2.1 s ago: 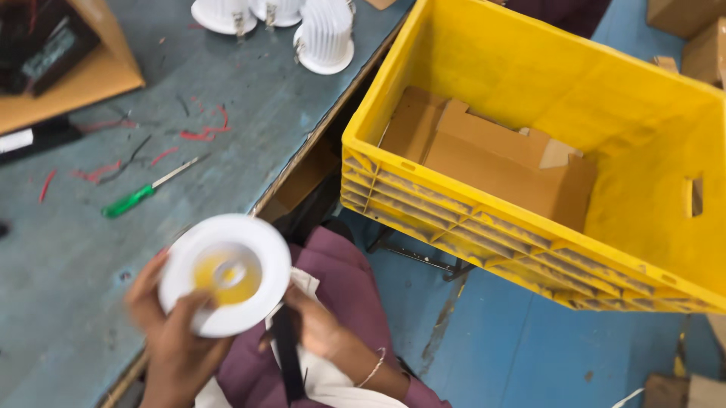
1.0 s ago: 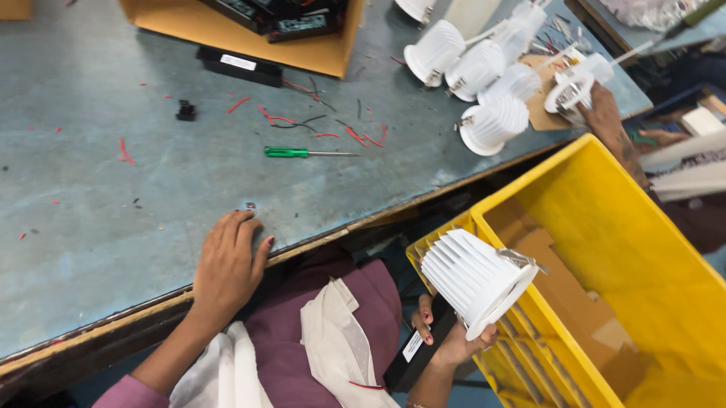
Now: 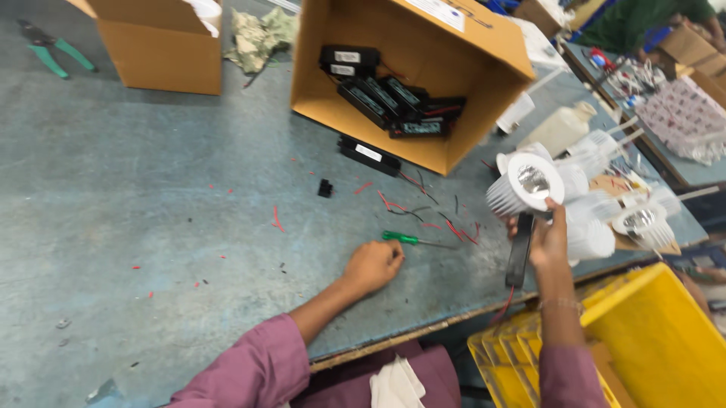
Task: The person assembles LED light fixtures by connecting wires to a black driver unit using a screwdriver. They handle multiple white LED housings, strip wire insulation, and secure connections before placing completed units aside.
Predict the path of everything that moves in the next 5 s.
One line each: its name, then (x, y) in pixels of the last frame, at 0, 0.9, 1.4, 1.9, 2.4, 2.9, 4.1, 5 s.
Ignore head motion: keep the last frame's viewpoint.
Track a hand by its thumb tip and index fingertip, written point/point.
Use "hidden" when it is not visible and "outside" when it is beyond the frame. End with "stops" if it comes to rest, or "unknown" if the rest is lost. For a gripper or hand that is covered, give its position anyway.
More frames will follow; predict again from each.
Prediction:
white LED downlight with attached black driver: (526, 187) (494, 127) (494, 127) (494, 127) (494, 127) (494, 127) hidden hidden
green-handled screwdriver: (413, 240) (413, 240) (413, 240) (413, 240) (413, 240) (413, 238) (434, 366) (431, 366)
left hand: (401, 257)/(396, 257) (410, 249)/(408, 249) (402, 247)/(399, 244) (398, 251)/(395, 247) (395, 260)/(393, 255) (391, 262)/(389, 257) (401, 299)/(405, 295) (402, 303)/(404, 296)
right hand: (552, 193)/(514, 202) (499, 135)/(495, 134) (420, 240)/(415, 236) (420, 241)/(415, 237) (418, 247)/(413, 244) (398, 236)/(401, 230) (433, 382)/(434, 349) (429, 382)/(430, 349)

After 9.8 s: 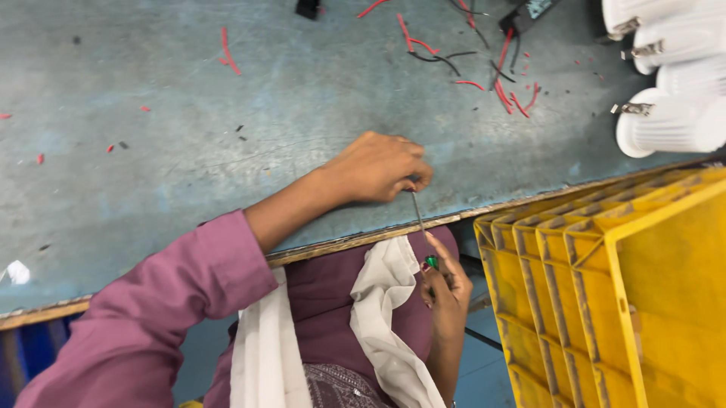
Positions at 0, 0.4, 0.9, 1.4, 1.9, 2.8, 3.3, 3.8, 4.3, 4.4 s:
green-handled screwdriver: (430, 256) (425, 255) (431, 261) (463, 289) (496, 249) (464, 237) (477, 257) (516, 292) (447, 257) (448, 253)
left hand: (412, 193)/(412, 185) (405, 191)/(406, 186) (405, 177)/(404, 171) (401, 179)/(404, 172) (404, 178)/(405, 172) (406, 177)/(406, 173) (407, 176)/(408, 171) (405, 177)/(407, 174) (401, 176)/(403, 170) (400, 175)/(402, 170)
right hand: (427, 270)/(432, 236) (423, 272)/(426, 235) (425, 272)/(432, 241) (456, 297)/(463, 270) (500, 265)/(487, 242) (455, 241)/(472, 231) (471, 263)/(487, 255) (519, 305)/(526, 293) (434, 246)/(423, 242) (435, 240)/(426, 243)

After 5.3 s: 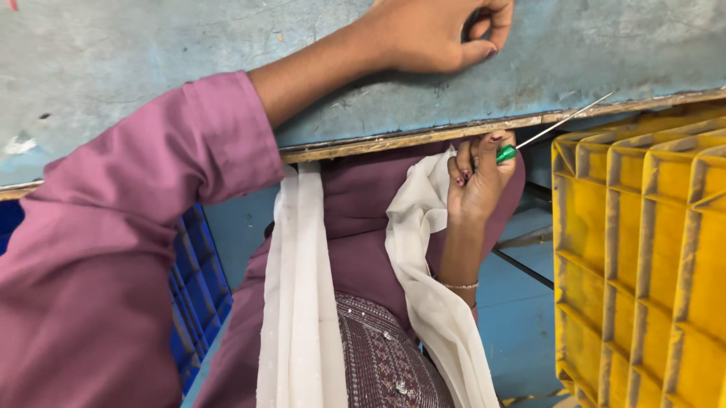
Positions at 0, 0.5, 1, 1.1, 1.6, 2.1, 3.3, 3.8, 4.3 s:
green-handled screwdriver: (513, 150) (448, 182) (375, 177) (379, 182) (382, 172) (312, 181) (360, 189) (365, 205) (399, 186)
wooden table edge strip: (318, 152) (170, 173) stops
left hand: (484, 51)/(486, 38) (331, 95)/(300, 16) (310, 170)/(288, 106) (307, 172)/(294, 116) (306, 168)/(309, 126) (207, 177)/(155, 122) (223, 185)/(230, 159) (207, 159)/(216, 146) (194, 148)/(203, 139)
right hand: (497, 134)/(489, 144) (410, 157)/(424, 154) (349, 172)/(366, 133) (358, 177)/(369, 142) (364, 163)/(370, 132) (291, 177)/(296, 148) (341, 184)/(352, 149) (362, 218)/(365, 193) (389, 187)/(390, 183)

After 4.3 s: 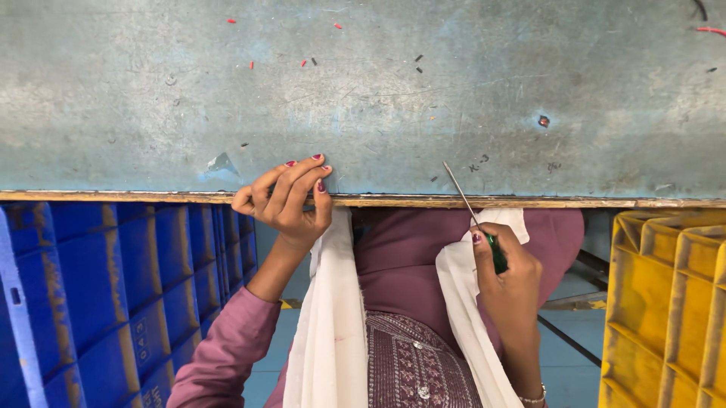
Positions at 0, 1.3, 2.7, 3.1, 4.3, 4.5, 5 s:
green-handled screwdriver: (485, 236) (460, 274) (443, 264) (409, 288) (410, 194) (380, 167) (383, 145)
left hand: (320, 176)/(326, 169) (326, 185)/(335, 172) (326, 199)/(334, 182) (329, 195)/(338, 178) outside outside outside
right hand: (477, 235)/(475, 231) (456, 274)/(456, 272) (440, 268)/(439, 261) (413, 274)/(406, 268) (409, 191)/(411, 191) (382, 169)/(385, 173) (379, 140)/(383, 142)

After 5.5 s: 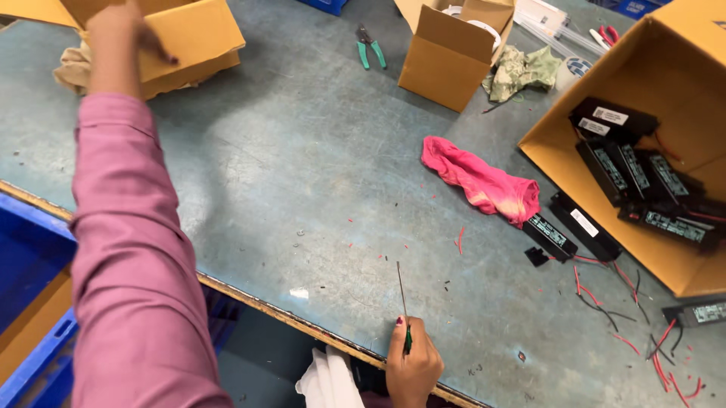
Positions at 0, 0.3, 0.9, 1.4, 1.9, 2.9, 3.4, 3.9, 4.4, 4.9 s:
green-handled screwdriver: (407, 329) (407, 329) (556, 344) (652, 338) stops
black LED driver with printed label: (550, 237) (550, 237) (550, 237) (550, 236) (664, 295) (541, 351) stops
pink cloth: (481, 181) (481, 181) (481, 181) (481, 181) (584, 239) (532, 228) (456, 244) (527, 173) stops
cardboard box of small black caps: (211, 48) (213, 41) (350, 97) stops
right hand: (402, 321)/(403, 325) (400, 319)/(401, 322) (526, 320)/(525, 317) (530, 240)/(546, 222) (643, 309)/(666, 290) (563, 246)/(560, 233) (514, 229)/(503, 224) unknown

